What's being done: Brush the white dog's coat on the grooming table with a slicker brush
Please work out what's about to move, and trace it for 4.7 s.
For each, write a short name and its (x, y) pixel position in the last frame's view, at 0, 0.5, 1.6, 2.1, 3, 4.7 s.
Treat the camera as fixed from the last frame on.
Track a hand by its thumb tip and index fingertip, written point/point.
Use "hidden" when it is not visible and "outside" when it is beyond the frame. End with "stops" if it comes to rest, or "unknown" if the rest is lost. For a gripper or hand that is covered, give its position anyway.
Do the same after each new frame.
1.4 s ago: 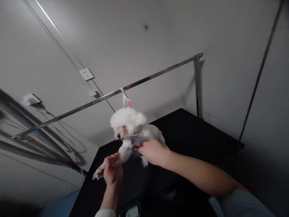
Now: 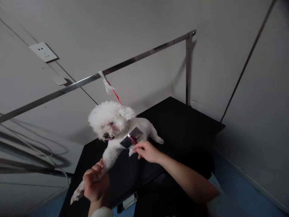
white dog: (124, 130) (128, 141) (139, 151) (148, 161) (148, 150) (136, 139)
red-handled slicker brush: (132, 139) (130, 175) (137, 167) (141, 171) (145, 172) hidden
left hand: (88, 174)/(94, 183) (96, 185)/(105, 186) (105, 178)/(106, 188) (120, 168)/(118, 177) (126, 164)/(125, 173) (105, 185)/(108, 193)
right hand: (138, 155)/(134, 155) (130, 179)/(130, 180) (139, 182)/(133, 183) (144, 175)/(142, 172) (145, 175)/(143, 174) unknown

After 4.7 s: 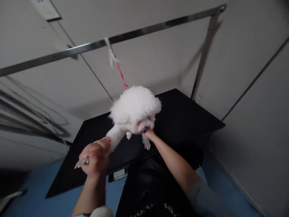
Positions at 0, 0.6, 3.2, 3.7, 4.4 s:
white dog: (134, 115) (123, 126) (126, 125) stops
red-handled slicker brush: hidden (148, 130) (126, 153) (128, 150) (136, 135)
left hand: (98, 147)/(100, 155) (149, 149)/(151, 153) (141, 160)/(141, 163) (138, 170)/(137, 172) (130, 176)/(128, 182)

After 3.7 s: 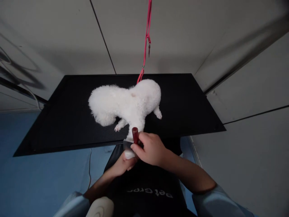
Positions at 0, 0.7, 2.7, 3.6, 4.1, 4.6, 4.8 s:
white dog: (128, 104) (129, 105) (131, 102) (135, 78) (125, 80) (115, 82) (117, 76)
red-handled slicker brush: (132, 140) (145, 123) (131, 148) (174, 129) (171, 122) stops
left hand: (138, 160)/(135, 161) (128, 167)/(124, 170) (140, 129)/(141, 130) (159, 83)/(157, 83) (137, 91)/(135, 89) (137, 88)/(135, 90) (132, 89)/(130, 91)
right hand: (137, 135)/(141, 136) (141, 131)/(142, 131) (136, 152)/(130, 153) (180, 121)/(176, 124) (178, 116)/(174, 117) (180, 115)/(176, 117) (174, 116)/(171, 118)

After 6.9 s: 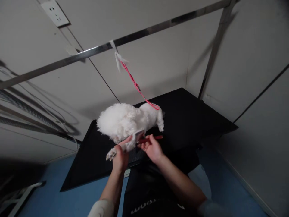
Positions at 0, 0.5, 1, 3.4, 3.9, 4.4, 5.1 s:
white dog: (132, 122) (133, 125) (135, 127) hidden hidden (108, 128) (118, 88)
red-handled slicker brush: (142, 138) (136, 153) (136, 157) (138, 174) (126, 199) (148, 211) (137, 122)
left hand: (116, 145)/(130, 140) (122, 148)/(134, 139) (125, 146)/(137, 139) unknown
right hand: (149, 137)/(147, 142) (144, 141)/(144, 148) (148, 143)/(145, 149) (135, 180)/(136, 179) (114, 212)/(115, 208) outside (141, 127)/(139, 122)

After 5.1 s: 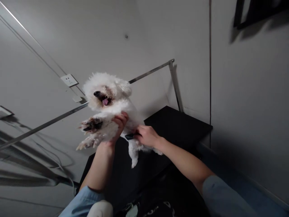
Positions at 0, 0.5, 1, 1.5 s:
white dog: (117, 118) (116, 117) (114, 121) (111, 121)
red-handled slicker brush: (131, 136) (142, 121) (132, 158) (120, 134)
left hand: (119, 116)/(119, 111) (113, 115)/(112, 110) (111, 117)/(111, 112) (104, 127)/(106, 121)
right hand: (135, 139)/(133, 137) (143, 131)/(144, 129) (125, 149)/(123, 150) (127, 144)/(125, 141)

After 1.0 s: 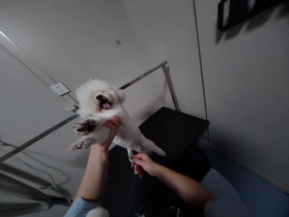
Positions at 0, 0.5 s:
red-handled slicker brush: (137, 162) (121, 139)
left hand: (112, 122)/(111, 116) (105, 132)/(106, 126)
right hand: (129, 154)/(127, 155) (129, 148)/(127, 145)

